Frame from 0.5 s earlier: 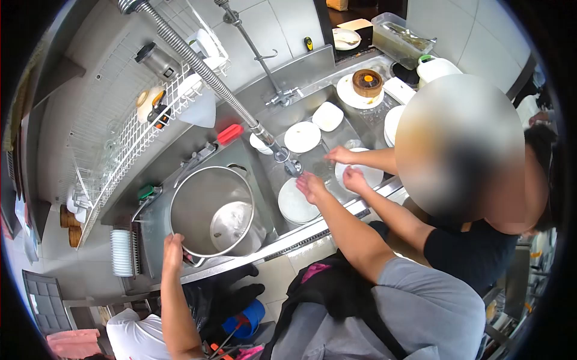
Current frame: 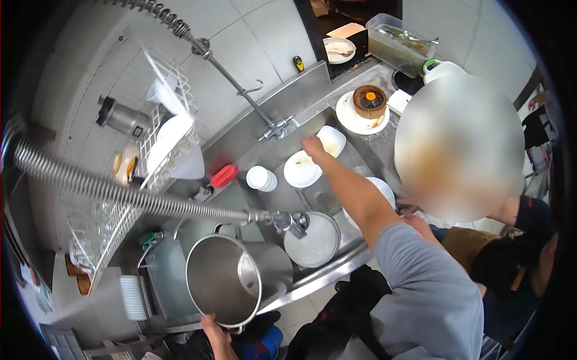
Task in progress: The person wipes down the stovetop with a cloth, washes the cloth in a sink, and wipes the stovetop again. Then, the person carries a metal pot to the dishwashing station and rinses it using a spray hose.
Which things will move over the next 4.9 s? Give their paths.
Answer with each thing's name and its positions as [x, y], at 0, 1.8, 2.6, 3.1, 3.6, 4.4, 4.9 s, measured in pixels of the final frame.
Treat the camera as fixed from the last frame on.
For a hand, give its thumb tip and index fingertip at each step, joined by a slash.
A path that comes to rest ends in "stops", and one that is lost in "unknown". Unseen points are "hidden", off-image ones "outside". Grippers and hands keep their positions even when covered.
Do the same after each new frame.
large steel stockpot: [234, 279] [241, 269] [229, 270] [234, 267] [239, 263] stops
metal spray hose with nozzle: [275, 220] [275, 220] [245, 168] [307, 192] [310, 196] [294, 196] [307, 195]
left hand: [211, 311]/[214, 306] [227, 305]/[232, 304] [215, 294]/[215, 286] [217, 291]/[216, 282] [221, 290]/[217, 278] stops
right hand: [300, 140]/[303, 139] [296, 176]/[281, 165] [232, 170]/[240, 163] [294, 194]/[297, 186] [331, 185]/[319, 188] [301, 203]/[296, 205] [321, 192]/[309, 196]

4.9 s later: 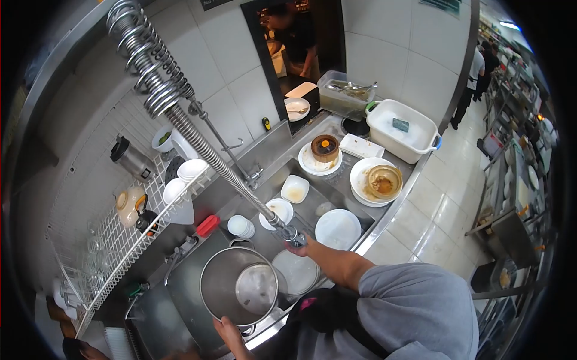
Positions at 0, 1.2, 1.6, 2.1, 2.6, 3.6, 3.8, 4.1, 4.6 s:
large steel stockpot: [239, 286] [240, 284] [239, 284] [233, 280] [204, 261] [197, 235] stops
metal spray hose with nozzle: [285, 230] [269, 230] [260, 215] [231, 226] [228, 241] [229, 228] [229, 226] [226, 222] [222, 221]
red scrub brush: [207, 225] [207, 225] [207, 225] [207, 225] [207, 225] [203, 231] [179, 238] [158, 270] [163, 272]
left hand: [225, 316]/[221, 306] [226, 314]/[220, 305] [222, 309]/[218, 303] [221, 302]/[215, 296] [201, 276]/[199, 272] [195, 236]/[191, 233] [166, 246]/[162, 243] [150, 274]/[147, 276] [154, 272]/[150, 272]
right hand: [296, 226]/[286, 231] [273, 230]/[268, 221] [253, 211]/[256, 209] [235, 217]/[236, 209] [220, 243]/[219, 232] [230, 233]/[225, 225] [229, 229]/[223, 223] [226, 228]/[220, 221] [224, 224]/[218, 219]

